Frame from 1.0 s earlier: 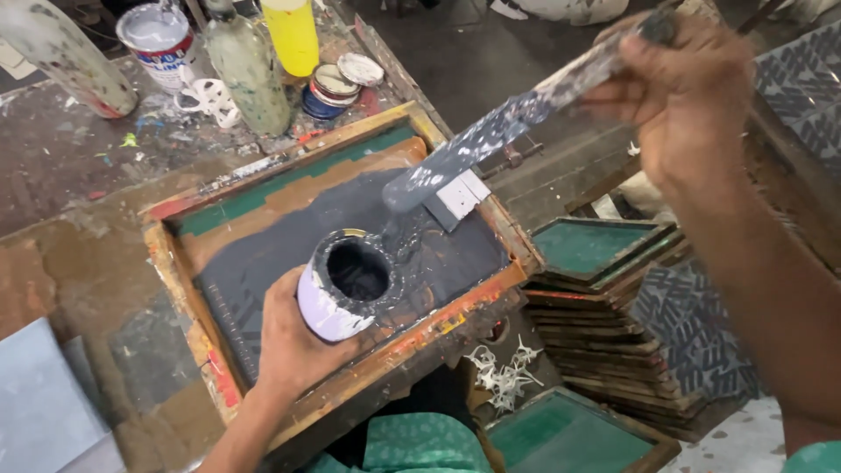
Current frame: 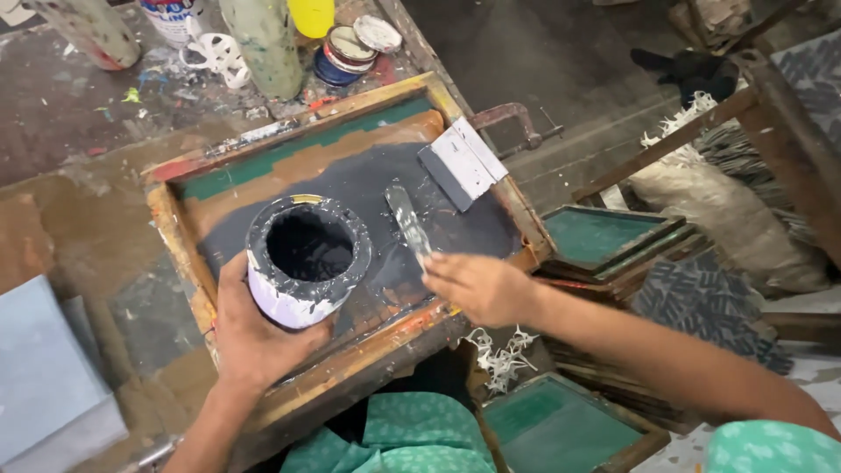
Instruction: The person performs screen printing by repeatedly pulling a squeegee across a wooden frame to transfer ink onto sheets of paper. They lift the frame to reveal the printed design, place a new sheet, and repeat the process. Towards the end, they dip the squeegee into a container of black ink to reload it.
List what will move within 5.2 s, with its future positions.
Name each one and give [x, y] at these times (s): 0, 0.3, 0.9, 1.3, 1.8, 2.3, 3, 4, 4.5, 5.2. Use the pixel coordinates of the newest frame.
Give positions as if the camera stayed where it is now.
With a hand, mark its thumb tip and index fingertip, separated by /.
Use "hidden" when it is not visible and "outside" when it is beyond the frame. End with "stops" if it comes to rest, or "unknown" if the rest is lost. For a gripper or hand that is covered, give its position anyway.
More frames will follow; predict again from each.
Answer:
lavender can of black ink: [306, 263] [306, 264] [305, 267] [312, 270] [362, 269] [354, 266] [330, 272] [340, 272] [318, 232] [153, 44]
long ink-stained spatula: [414, 234] [461, 221] [432, 189] [509, 136] [431, 220] [470, 174] [537, 140] [562, 169] [346, 142] outside
left hand: [330, 312]/[255, 250] [327, 312]/[256, 250] [322, 313]/[253, 253] [324, 315]/[266, 252] [382, 315]/[316, 242] [365, 313]/[311, 245] [340, 321]/[285, 255] [347, 320]/[297, 255] [348, 277]/[278, 218] [196, 85]/[123, 45]
right hand: [453, 291]/[427, 277] [493, 243]/[481, 224] [482, 162]/[475, 159] [583, 101]/[581, 90] [480, 191]/[459, 180] [565, 102]/[554, 103] [600, 100]/[591, 89] [658, 139]/[647, 124] [386, 86]/[376, 49] [594, 239]/[602, 214]

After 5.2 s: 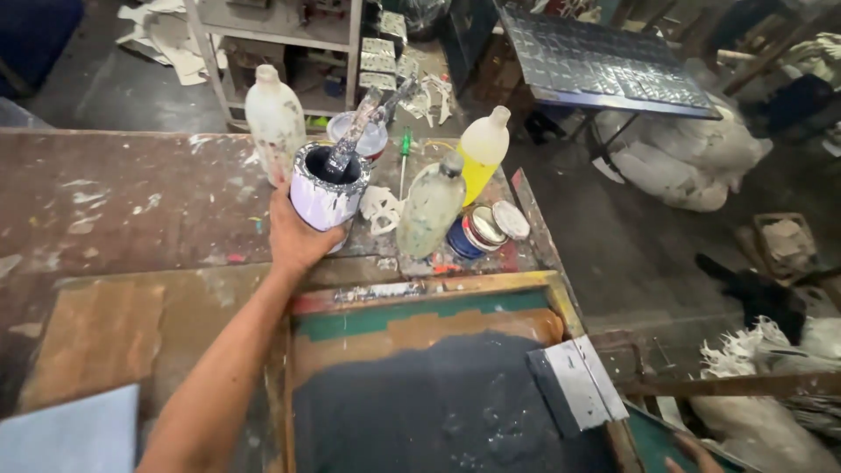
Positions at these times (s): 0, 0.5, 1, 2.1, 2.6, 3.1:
small white squeegee: [577, 385] [573, 362] outside [597, 471] [605, 450] [631, 450]
paint-smudged greenish plastic bottle: [431, 208] [431, 208] [431, 208] [431, 208] [449, 194] [412, 309]
left hand: [343, 222]/[297, 176] [317, 262]/[268, 221] outside [427, 337]/[391, 284] [463, 223]/[417, 178] [426, 341]/[464, 326]
right hand: [661, 451]/[672, 424] [590, 370]/[604, 357] outside/[529, 450] [586, 472]/[581, 444] outside/[592, 450] [586, 445]/[596, 421]

